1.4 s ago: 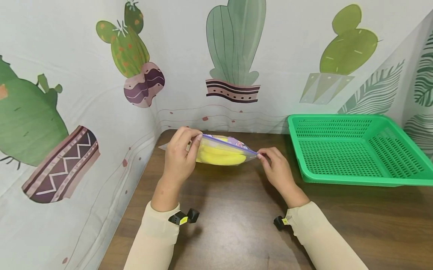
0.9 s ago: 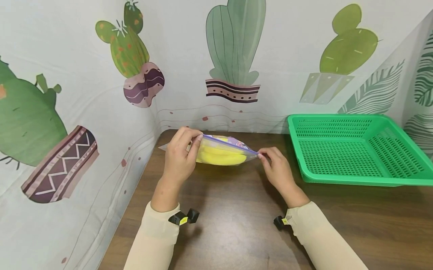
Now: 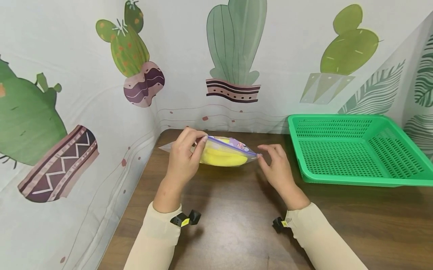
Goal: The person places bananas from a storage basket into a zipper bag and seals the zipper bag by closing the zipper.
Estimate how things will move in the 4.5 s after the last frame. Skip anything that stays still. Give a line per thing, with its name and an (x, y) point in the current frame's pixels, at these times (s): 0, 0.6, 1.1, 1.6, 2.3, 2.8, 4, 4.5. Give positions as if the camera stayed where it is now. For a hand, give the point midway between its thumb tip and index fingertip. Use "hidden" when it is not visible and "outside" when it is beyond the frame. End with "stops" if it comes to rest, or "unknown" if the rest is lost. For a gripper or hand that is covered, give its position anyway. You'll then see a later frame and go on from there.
printed zipper bag with bananas: (222, 151) (223, 153) (225, 153) (225, 155) (228, 162) (231, 163) stops
left hand: (207, 138) (214, 141) (224, 152) (209, 146) (193, 149) (200, 153) (199, 150) (199, 146)
right hand: (260, 152) (246, 155) (251, 154) (258, 152) (263, 154) (268, 156) (269, 161) (266, 159)

